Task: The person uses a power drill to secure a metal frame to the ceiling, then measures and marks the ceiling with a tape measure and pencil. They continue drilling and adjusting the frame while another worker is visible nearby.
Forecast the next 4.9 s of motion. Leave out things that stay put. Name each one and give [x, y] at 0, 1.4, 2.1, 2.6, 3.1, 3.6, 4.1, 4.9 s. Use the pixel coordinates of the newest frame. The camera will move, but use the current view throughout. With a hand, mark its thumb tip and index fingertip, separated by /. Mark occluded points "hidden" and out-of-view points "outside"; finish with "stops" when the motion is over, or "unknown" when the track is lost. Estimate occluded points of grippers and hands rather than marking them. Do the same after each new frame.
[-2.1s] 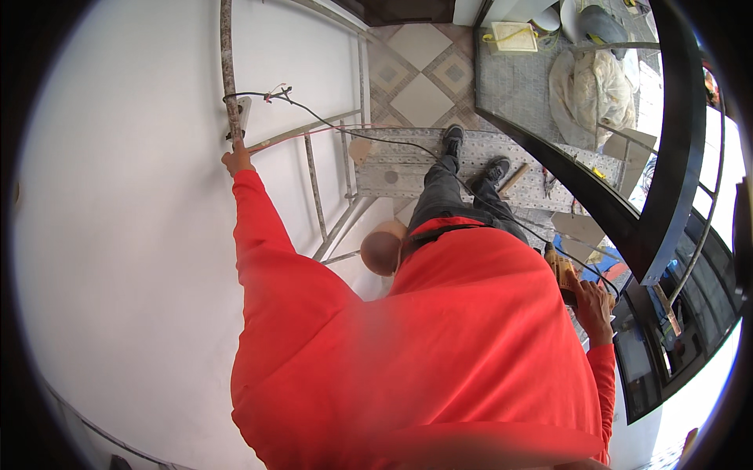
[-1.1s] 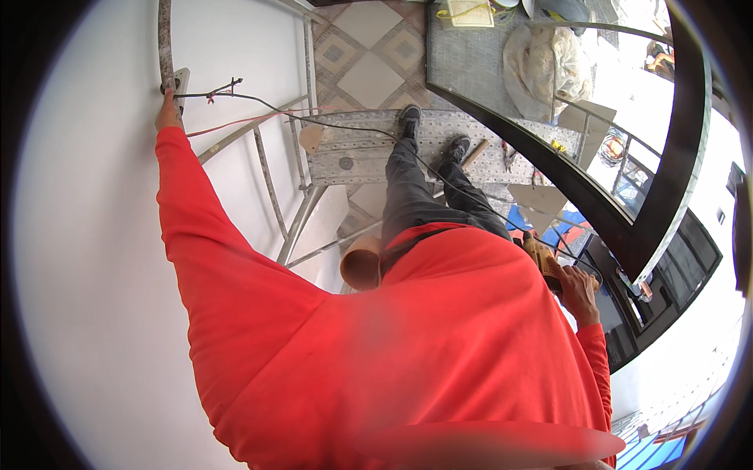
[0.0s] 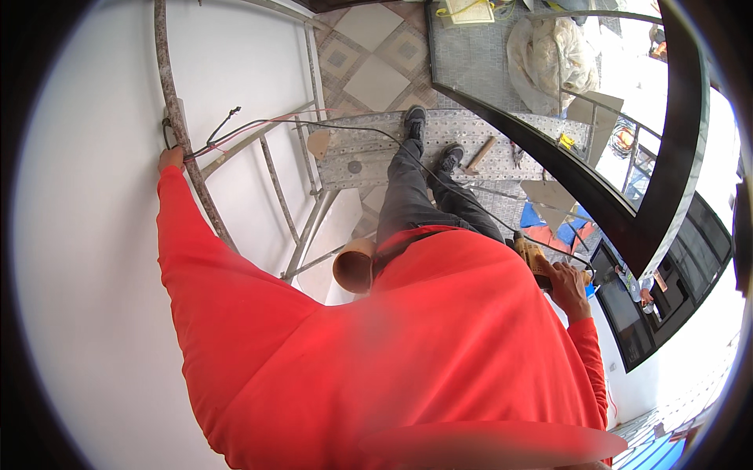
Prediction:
yellow corded power drill: [537, 261] [533, 265] [518, 263] [516, 262] [518, 268] [503, 264] [541, 249] [533, 250]
black-framed glass window sash: [576, 100] [580, 127] [559, 96] [557, 96] [574, 116] [583, 132] [564, 91] [553, 61]
left hand: [177, 145]/[176, 153] [699, 223]/[695, 167] [671, 178]/[661, 134] [672, 173]/[663, 127] [677, 180]/[669, 144] [680, 180]/[675, 148] [668, 166]/[673, 144] [672, 178]/[674, 147]
right hand: [548, 286]/[542, 257] [543, 274]/[537, 257] [525, 271]/[523, 257] [524, 270]/[519, 254] [528, 274]/[522, 262] [512, 276]/[512, 251] [549, 255]/[566, 225] [563, 259]/[562, 253]

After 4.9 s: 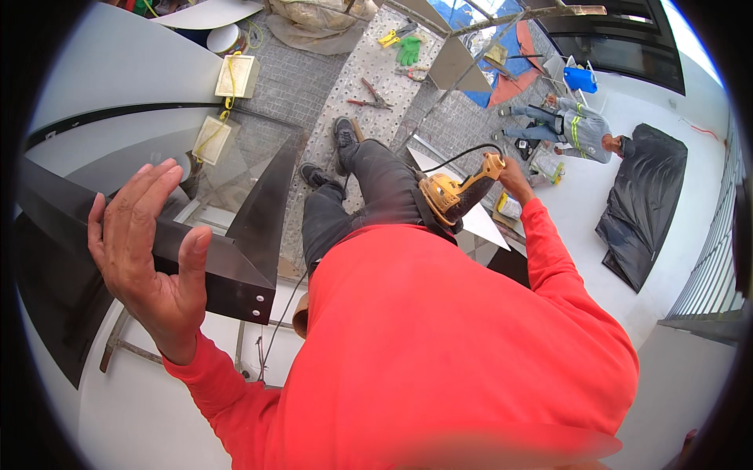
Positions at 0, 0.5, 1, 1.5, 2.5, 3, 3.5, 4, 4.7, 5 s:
yellow corded power drill: [449, 194] [466, 152] [488, 124] [510, 96] [492, 134] [483, 122] [477, 116] [469, 119] [470, 120] [473, 115]
black-framed glass window sash: [188, 200] [198, 119] [203, 128] [201, 139] [197, 136] [190, 143] [191, 141] [200, 87] [186, 237] [186, 237]
left hand: [216, 220]/[179, 173] [186, 225]/[144, 190] [146, 254]/[114, 246] [160, 273]/[127, 267] [161, 270]/[132, 273] [164, 268]/[135, 267] [166, 261]/[134, 260] [221, 154]/[181, 147] [473, 155]/[459, 120] [479, 141]/[460, 116]
right hand: [485, 164]/[481, 156] [479, 77]/[475, 69] unknown

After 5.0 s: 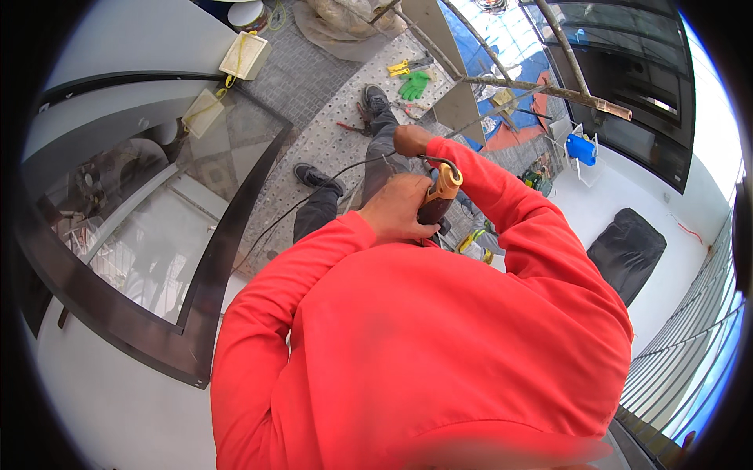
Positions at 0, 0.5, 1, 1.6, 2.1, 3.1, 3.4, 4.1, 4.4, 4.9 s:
yellow corded power drill: [438, 197] [469, 148] [504, 157] [473, 135] [517, 188] [512, 200] [493, 169] [417, 192] [416, 221] [376, 228]
yellow-handled rivet gun: [408, 66] [408, 66] [408, 66] [408, 66] [413, 71] [425, 80] [427, 79] [355, 149] [343, 143] [356, 123]
left hand: [434, 225]/[424, 195] [478, 178]/[459, 154] [505, 169]/[496, 161] [499, 131]/[502, 129] [421, 130]/[407, 130] [414, 169]/[407, 171] [413, 198]/[406, 199] [283, 306]/[283, 307] [306, 347]/[306, 344] [297, 333]/[298, 332]
right hand: [400, 147]/[399, 146] [390, 109]/[387, 115] [429, 102]/[427, 103] [397, 65]/[396, 68] [395, 73]/[401, 70] [422, 82]/[424, 79] [435, 84]/[430, 74] [383, 156]/[364, 137] [371, 153]/[345, 134] [373, 153]/[364, 117]

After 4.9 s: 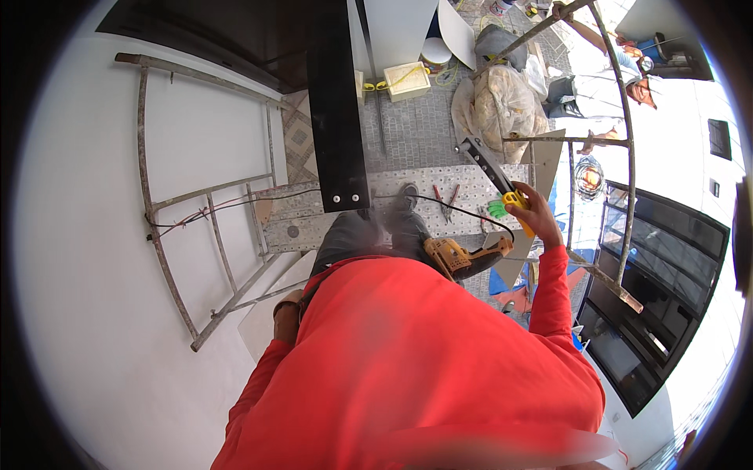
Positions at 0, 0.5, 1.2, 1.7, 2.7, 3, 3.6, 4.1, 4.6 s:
yellow corded power drill: [459, 257] [417, 266] [313, 305] [307, 306] [287, 339] [308, 343] hidden hidden hidden
yellow-handled rivet gun: [501, 184] [527, 217] [398, 230] [379, 209] [273, 110] outside hidden hidden hidden
left hand: [309, 289]/[307, 290] [251, 276]/[253, 275] [188, 180]/[186, 169] [156, 182]/[151, 179] unknown
right hand: [506, 207]/[510, 185] [526, 248]/[520, 226] [353, 291]/[378, 238] [332, 278]/[363, 210] [247, 182]/[250, 128] [231, 34]/outside unknown

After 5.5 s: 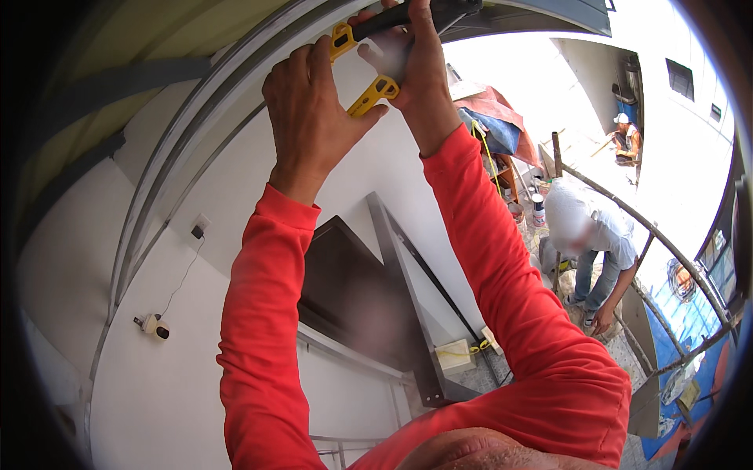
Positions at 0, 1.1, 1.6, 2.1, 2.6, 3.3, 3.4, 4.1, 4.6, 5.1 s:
yellow-handled rivet gun: [392, 41] [419, 46] [386, 46] [382, 38] [410, 43] [382, 45] [376, 50] [385, 38] [384, 150] [339, 238]
left hand: [370, 104]/[329, 40] [352, 47]/[323, 56] [366, 104]/[314, 37] [342, 84]/[320, 54] [348, 52]/[314, 64] [363, 95]/[307, 43] [359, 122]/[302, 41] [336, 85]/[313, 52] [349, 159]/[318, 163] [330, 268]/[308, 270]
right hand: outside/[376, 7] [436, 89]/[426, 62] [422, 16]/[357, 8] outside/[375, 18] [424, 91]/[412, 70] [416, 21]/[347, 11] [418, 24]/[341, 12] [418, 0]/[381, 11] [385, 151]/[370, 142] [342, 256]/[334, 237]

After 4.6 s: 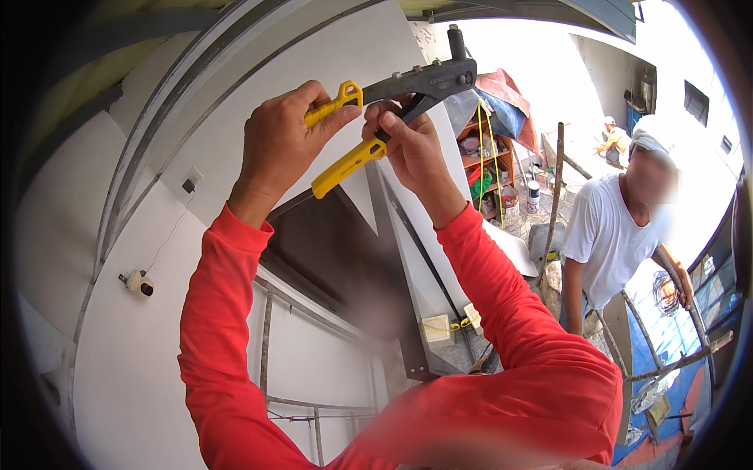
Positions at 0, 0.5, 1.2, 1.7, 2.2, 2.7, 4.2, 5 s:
yellow corded power drill: hidden hidden [333, 435] [356, 432] [368, 413] [374, 397] [260, 401] [241, 349]
yellow-handled rivet gun: [394, 106] [333, 195] [323, 366] [332, 391] outside outside outside [160, 417]
left hand: [357, 110]/[323, 112] [323, 223]/[300, 224] [322, 400]/[312, 389] [314, 414]/[310, 403] outside outside outside [89, 328]/[87, 313]
right hand: [394, 108]/[379, 98] [337, 211]/[330, 192] [299, 387]/[308, 370] [322, 396]/[326, 385] [342, 415]/[334, 408] [378, 405]/[370, 398] [265, 396]/[255, 387] [261, 357]/[244, 365]

